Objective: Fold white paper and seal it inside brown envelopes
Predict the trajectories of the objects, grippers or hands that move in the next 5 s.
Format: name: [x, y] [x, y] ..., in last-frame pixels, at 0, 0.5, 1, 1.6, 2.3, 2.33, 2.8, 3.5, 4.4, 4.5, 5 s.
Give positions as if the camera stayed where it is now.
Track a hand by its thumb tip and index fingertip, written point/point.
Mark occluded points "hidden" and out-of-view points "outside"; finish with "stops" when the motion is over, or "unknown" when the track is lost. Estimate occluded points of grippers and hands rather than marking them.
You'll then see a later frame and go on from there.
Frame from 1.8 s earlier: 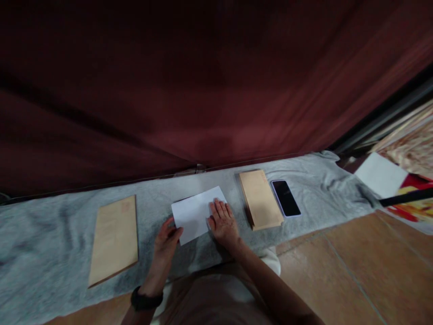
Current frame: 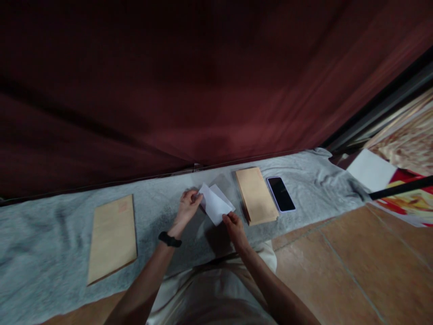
white sheet of paper: [216, 204] [206, 212] [206, 222] [205, 219] [204, 218] [204, 217] [204, 210] [203, 208] stops
left hand: [201, 196]/[200, 195] [190, 232]/[197, 228] [185, 237]/[198, 227] [185, 243]/[197, 236] [189, 242]/[194, 238] [188, 241]/[194, 238] [186, 222]/[188, 221] [187, 213]/[185, 213] [185, 213]/[184, 214] [186, 212]/[185, 211] [207, 210]/[202, 197]
right hand: [223, 215]/[219, 216] [222, 229]/[215, 225] [231, 231]/[218, 223] [228, 231]/[217, 227] [227, 228]/[218, 226] [227, 228]/[218, 226] [221, 213]/[220, 214] [220, 205]/[223, 205] [200, 216]/[203, 201] [200, 216]/[203, 201] [209, 213]/[205, 199]

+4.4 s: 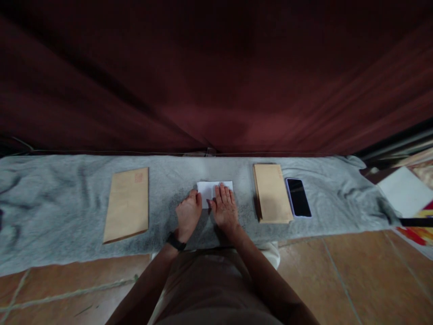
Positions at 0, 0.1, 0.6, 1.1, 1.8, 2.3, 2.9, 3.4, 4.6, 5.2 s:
white sheet of paper: [214, 194] [214, 195] [215, 193] [218, 194] [215, 192] [213, 194] [214, 196] [223, 188] [214, 192] [214, 193]
left hand: [197, 196]/[195, 196] [199, 196]/[197, 194] [219, 198]/[215, 184] [208, 200]/[204, 186] [205, 202]/[203, 186] [199, 203]/[196, 188] [203, 201]/[199, 194] [205, 194]/[205, 189] [213, 198]/[210, 183] [211, 203]/[207, 188]
right hand: [211, 202]/[216, 188] [211, 202]/[216, 188] [220, 201]/[219, 187] [229, 199]/[233, 185] [209, 201]/[213, 187] [225, 200]/[229, 186] [228, 201]/[231, 188] [230, 194]/[222, 188] [218, 203]/[217, 189] [219, 202]/[221, 187]

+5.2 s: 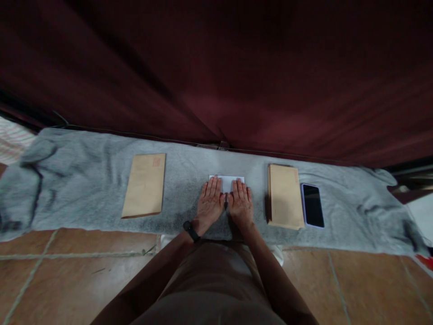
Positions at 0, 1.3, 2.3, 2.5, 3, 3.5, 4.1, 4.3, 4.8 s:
white sheet of paper: [226, 187] [225, 190] [226, 188] [227, 188] [227, 189] [232, 192] [229, 199] stops
left hand: [222, 196]/[220, 180] [211, 199]/[211, 184] [213, 192]/[214, 186] [214, 191]/[214, 189] [214, 193]/[214, 190] [214, 192]/[216, 189] [205, 205]/[222, 200] [209, 205]/[223, 200] [226, 211]/[232, 196]
right hand: [230, 196]/[234, 182] [233, 196]/[235, 183] [240, 199]/[242, 185] [240, 199]/[242, 186] [243, 197]/[246, 185] [248, 198]/[243, 194] [250, 213]/[239, 203] [250, 211]/[239, 202] [225, 209]/[224, 194]

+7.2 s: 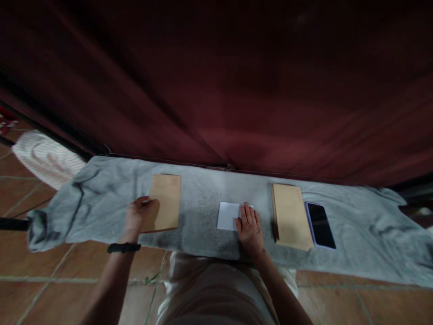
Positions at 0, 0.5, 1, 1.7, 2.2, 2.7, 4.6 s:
brown envelope with red stamp mark: [186, 201] [204, 200] [206, 204] [209, 214] [210, 219] [213, 219] [212, 223]
right hand: [238, 221]/[242, 206] [243, 218]/[241, 208] [235, 218]/[232, 219] [236, 224]/[234, 224] [241, 225]/[239, 223] [247, 221]/[243, 216] [229, 228]/[225, 225]

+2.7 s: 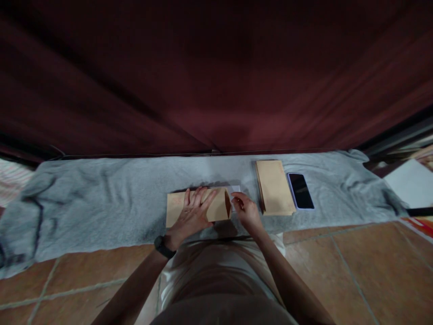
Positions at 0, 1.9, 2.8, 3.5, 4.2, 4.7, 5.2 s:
brown envelope with red stamp mark: [198, 207] [197, 211] [180, 205] [180, 205] [185, 206] [186, 207] [198, 203]
left hand: [212, 221]/[214, 191] [197, 223]/[206, 197] [181, 216]/[181, 189] [183, 217]/[183, 189] [187, 221]/[191, 191] [188, 221]/[192, 190] [199, 219]/[204, 189]
right hand: [232, 202]/[228, 198] [215, 212]/[212, 210] [234, 198]/[238, 193] [245, 197]/[244, 203] [242, 190]/[238, 191] [235, 194]/[231, 197] [225, 201]/[227, 210]

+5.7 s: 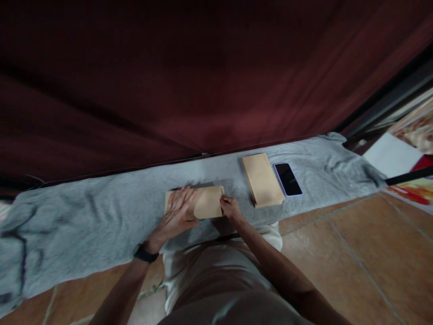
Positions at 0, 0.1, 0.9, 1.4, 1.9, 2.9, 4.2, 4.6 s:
brown envelope with red stamp mark: [194, 203] [196, 202] [198, 193] [199, 194] [199, 191] [201, 188] stops
left hand: [199, 220]/[196, 193] [195, 216]/[188, 197] [200, 205]/[197, 205] [199, 205]/[195, 204] [199, 201]/[196, 200] [205, 212]/[205, 198] [205, 212]/[210, 205] [209, 222]/[212, 206]
right hand: [217, 198]/[218, 207] [217, 197]/[218, 206] [218, 200]/[216, 205] [219, 202]/[217, 206] [218, 204]/[218, 211] [219, 213]/[211, 209] [218, 204]/[214, 204] [201, 221]/[198, 206]

